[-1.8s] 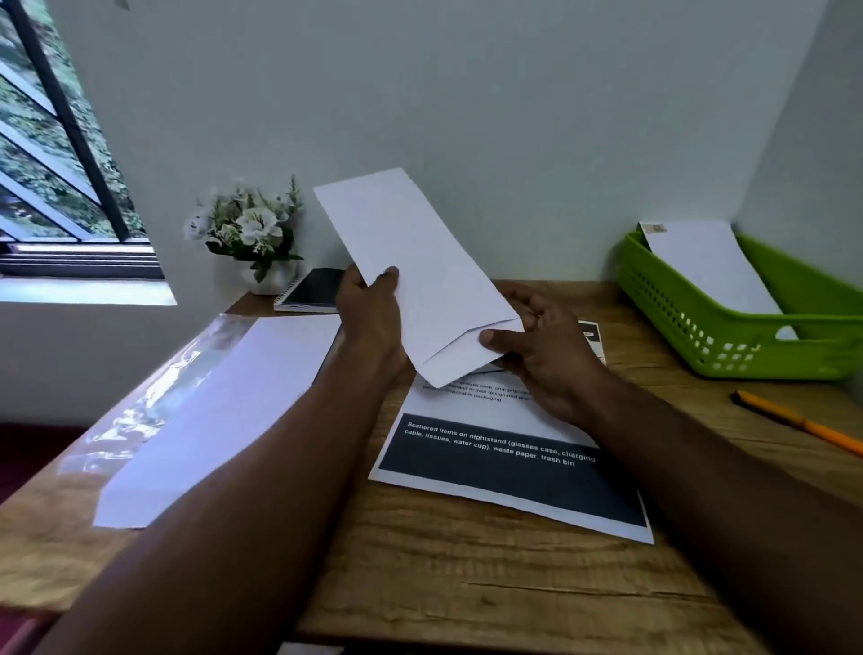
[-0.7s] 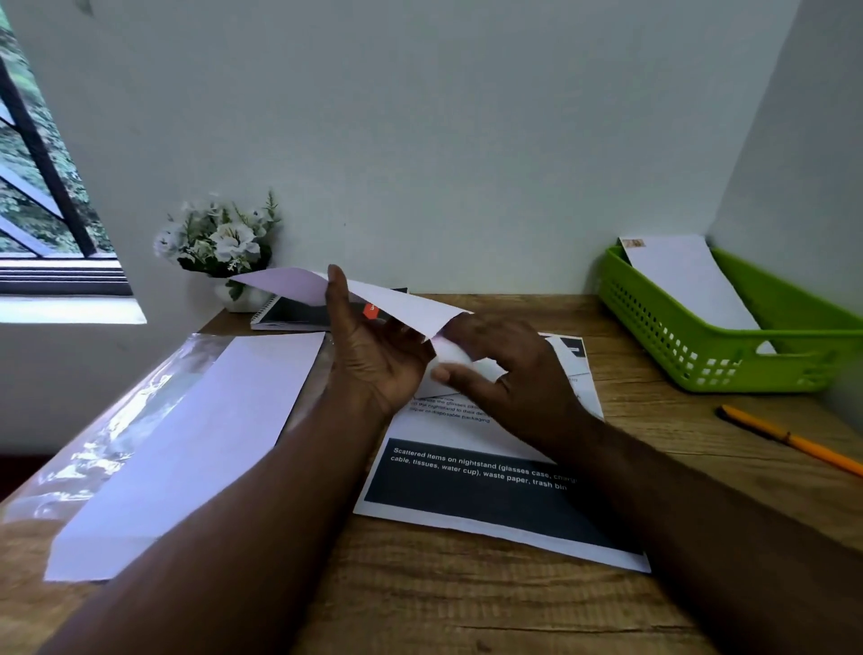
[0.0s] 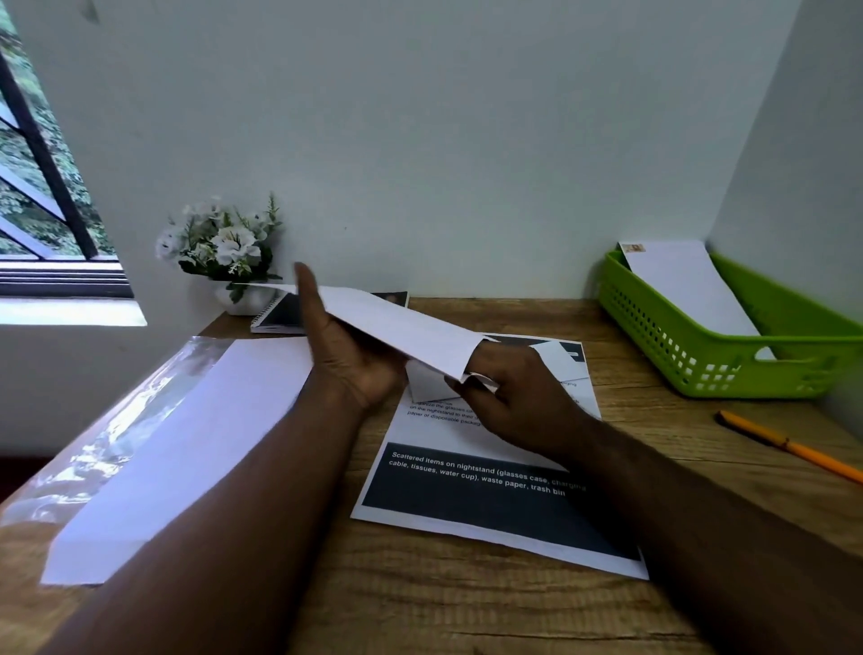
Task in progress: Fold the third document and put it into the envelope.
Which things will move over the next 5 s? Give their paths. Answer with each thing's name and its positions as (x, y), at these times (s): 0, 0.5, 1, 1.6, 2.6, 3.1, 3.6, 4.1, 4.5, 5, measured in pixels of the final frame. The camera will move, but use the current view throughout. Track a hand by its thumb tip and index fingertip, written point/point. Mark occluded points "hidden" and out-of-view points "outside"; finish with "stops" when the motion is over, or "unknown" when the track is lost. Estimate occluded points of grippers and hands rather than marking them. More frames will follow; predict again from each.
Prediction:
white envelope: (384, 323) (383, 300) (373, 311) (354, 307) (355, 307) (355, 312) (443, 329) (487, 350) stops
folded white document: (542, 361) (542, 361) (499, 372) (553, 328) (472, 383) (447, 357) hidden hidden hidden hidden
left hand: (322, 260)/(379, 282) (357, 264)/(398, 271) (331, 275)/(382, 277) (300, 270)/(350, 266) (309, 272)/(367, 282) (308, 274)/(362, 277) (375, 280)/(473, 294) (436, 332)/(447, 319) (483, 406)/(483, 377) (467, 406)/(481, 400)
right hand: (457, 371)/(438, 360) (426, 414)/(413, 357) (501, 387)/(502, 358) (545, 303)/(546, 318) (486, 325)/(480, 331) (488, 372)/(485, 284) (493, 341)/(472, 293) (474, 410)/(471, 365) (485, 409)/(475, 388) (490, 401)/(492, 403)

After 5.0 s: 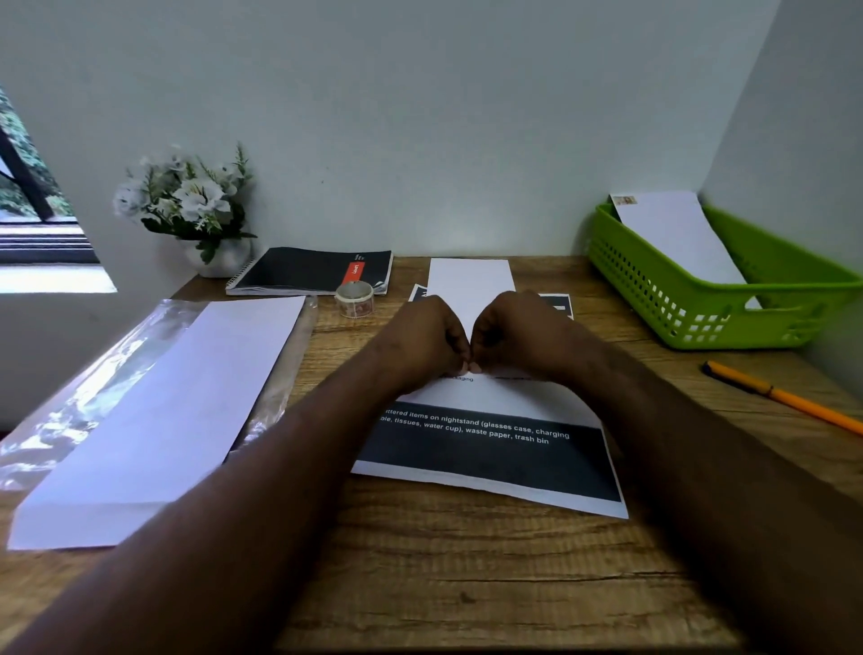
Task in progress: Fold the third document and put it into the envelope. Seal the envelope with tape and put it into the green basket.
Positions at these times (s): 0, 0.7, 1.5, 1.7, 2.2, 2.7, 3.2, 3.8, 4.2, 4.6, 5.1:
white envelope: (471, 303) (476, 316) (479, 315) (478, 314) (478, 314) (497, 238) (462, 362) (468, 368) (470, 368) (459, 363) (478, 358)
roll of stamp tape: (355, 298) (355, 298) (355, 298) (355, 298) (355, 298) (355, 298) (355, 298) (355, 298) (355, 298) (359, 296) (471, 294)
left hand: (454, 364)/(468, 359) (413, 340)/(420, 344) (443, 356)/(439, 360) (476, 365)/(467, 353) (483, 345)/(485, 338) (405, 202)/(418, 210) (390, 347)/(366, 310) (493, 348)/(475, 315) (489, 349)/(470, 317) (359, 308)/(351, 292) (460, 280)/(466, 295)
right hand: (477, 359)/(479, 361) (536, 371)/(534, 371) (528, 372)/(519, 366) (525, 372)/(517, 365) (516, 368)/(516, 366) (574, 261)/(590, 217) (528, 345)/(524, 322) (492, 369)/(487, 322) (489, 370)/(490, 320) (454, 352)/(468, 332) (476, 309)/(479, 276)

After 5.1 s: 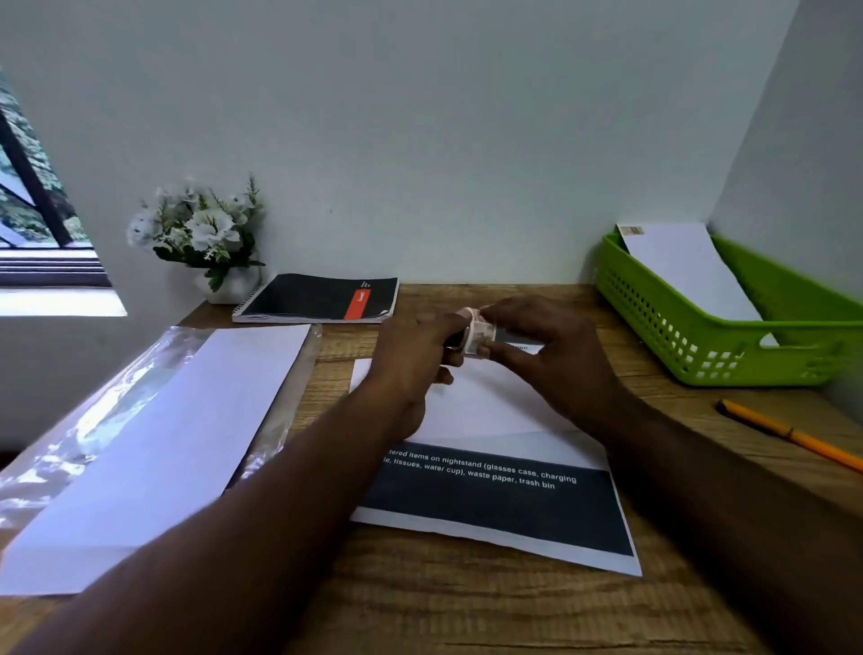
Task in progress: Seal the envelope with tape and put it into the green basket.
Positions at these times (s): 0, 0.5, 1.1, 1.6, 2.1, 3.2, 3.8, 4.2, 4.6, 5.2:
roll of stamp tape: (473, 334) (481, 326) (487, 332) (473, 325) (380, 304) (364, 327) stops
small orange stamp: hidden hidden hidden (480, 318) (459, 355) (573, 358) stops
left hand: (464, 313)/(470, 328) (469, 320)/(483, 328) (479, 331)/(491, 327) (461, 322)/(476, 322) (386, 298)/(397, 304) (532, 374)/(541, 363) (578, 387)/(570, 338) (576, 381)/(579, 342) (576, 381)/(582, 345) (578, 382)/(580, 356)
right hand: (480, 343)/(484, 309) (489, 332)/(492, 303) (501, 320)/(500, 317) (488, 325)/(482, 315) (467, 340)/(466, 342) (575, 355)/(570, 336) stops

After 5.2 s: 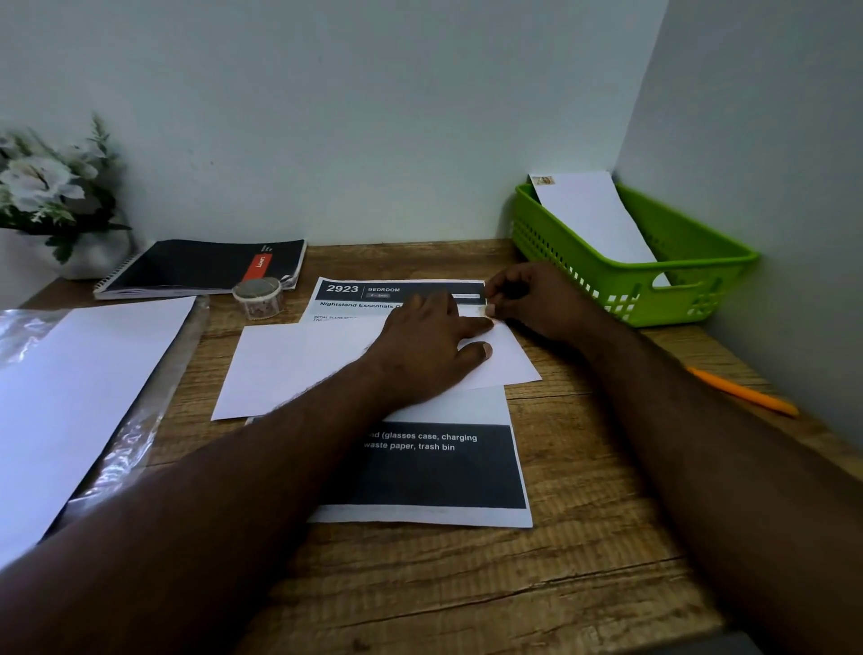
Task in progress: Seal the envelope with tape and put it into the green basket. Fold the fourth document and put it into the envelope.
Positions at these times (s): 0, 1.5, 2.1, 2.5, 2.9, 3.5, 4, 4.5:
white envelope: (372, 359) (371, 361) (370, 349) (371, 332) (386, 281) (566, 42) (615, 190) (626, 209)
small orange stamp: (487, 316) (485, 313) (489, 286) (488, 260) (473, 171) outside (571, 116) (567, 170)
left hand: (490, 337)/(493, 311) (488, 337)/(455, 294) (473, 307)/(442, 240) (451, 286)/(422, 240) (396, 194)/(396, 191) (488, 2)/outside (581, 134)/(581, 131) (625, 204)/(625, 208)
right hand: (486, 308)/(484, 296) (479, 308)/(479, 300) (481, 309)/(482, 269) (489, 277)/(478, 256) (519, 201)/(514, 173) (628, 173)/(678, 104) (653, 229)/(668, 189) (661, 232)/(665, 216)

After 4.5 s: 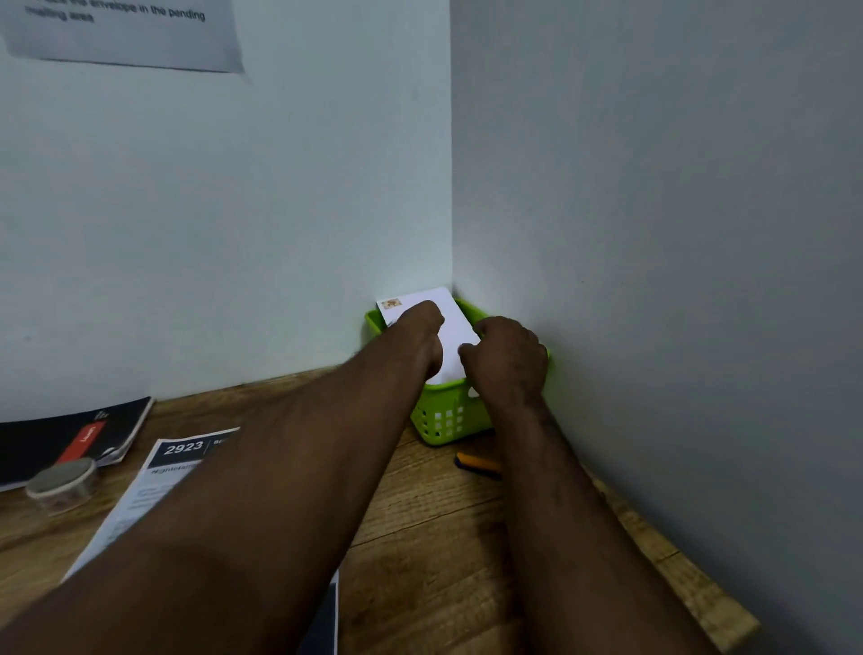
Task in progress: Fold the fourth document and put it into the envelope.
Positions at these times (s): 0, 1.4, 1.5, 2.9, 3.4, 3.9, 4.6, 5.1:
white envelope: (440, 332) (419, 347) stops
printed sheet with black bands: (169, 479) (253, 567) (255, 569) (250, 570) (254, 563) (250, 564) stops
small orange stamp: (391, 303) (372, 311) stops
left hand: (445, 325)/(439, 331) (217, 465)/(202, 415) (216, 461)/(199, 410) (221, 480)/(233, 463) (230, 460)/(243, 451) (224, 472)/(252, 450) (151, 471)/(159, 471) (238, 465)/(215, 476)
right hand: (473, 347)/(478, 331) (263, 484)/(267, 459) (263, 484)/(265, 460) (273, 470)/(269, 474) (260, 466)/(255, 464) (313, 432)/(321, 439) (272, 470)/(271, 456) (266, 472)/(269, 452)

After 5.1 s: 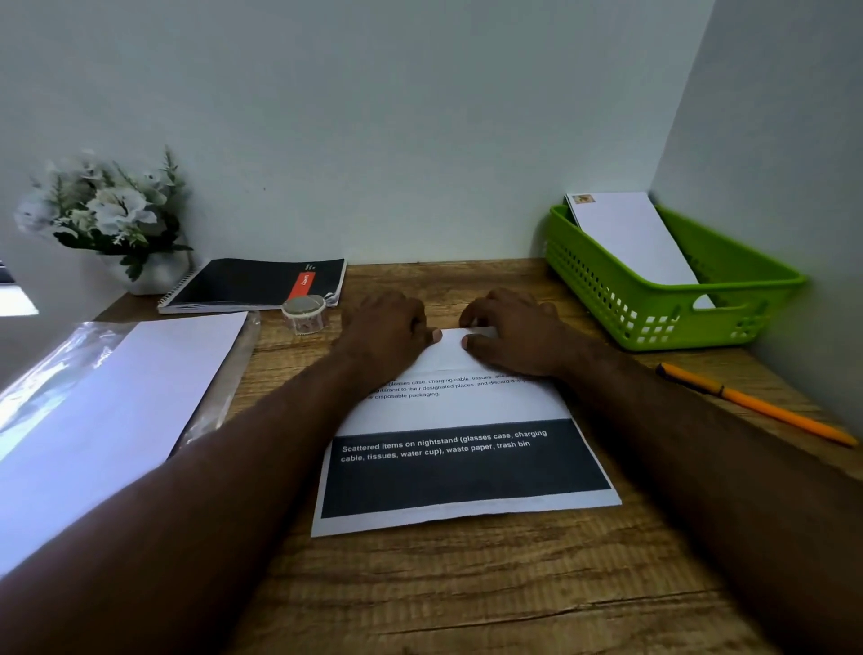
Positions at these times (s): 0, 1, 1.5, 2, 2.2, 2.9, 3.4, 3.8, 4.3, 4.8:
printed sheet with black bands: (453, 415) (465, 359) (460, 360) (459, 360) (464, 358) (457, 361) (457, 363) (463, 380) (454, 336) (452, 341)
left hand: (438, 326)/(420, 332) (438, 322)/(448, 316) (451, 336)/(449, 313) (451, 330)/(447, 314) (426, 330)/(422, 318) (464, 334)/(448, 307) (428, 345)/(412, 308) (429, 349)/(421, 328) (421, 336)/(433, 331) (439, 329)/(445, 319)
right hand: (463, 338)/(461, 323) (484, 325)/(477, 315) (466, 336)/(454, 322) (460, 338)/(468, 315) (496, 326)/(513, 316) (463, 334)/(466, 304) (473, 335)/(472, 309) (478, 349)/(469, 303) (481, 336)/(471, 328) (464, 332)/(448, 320)

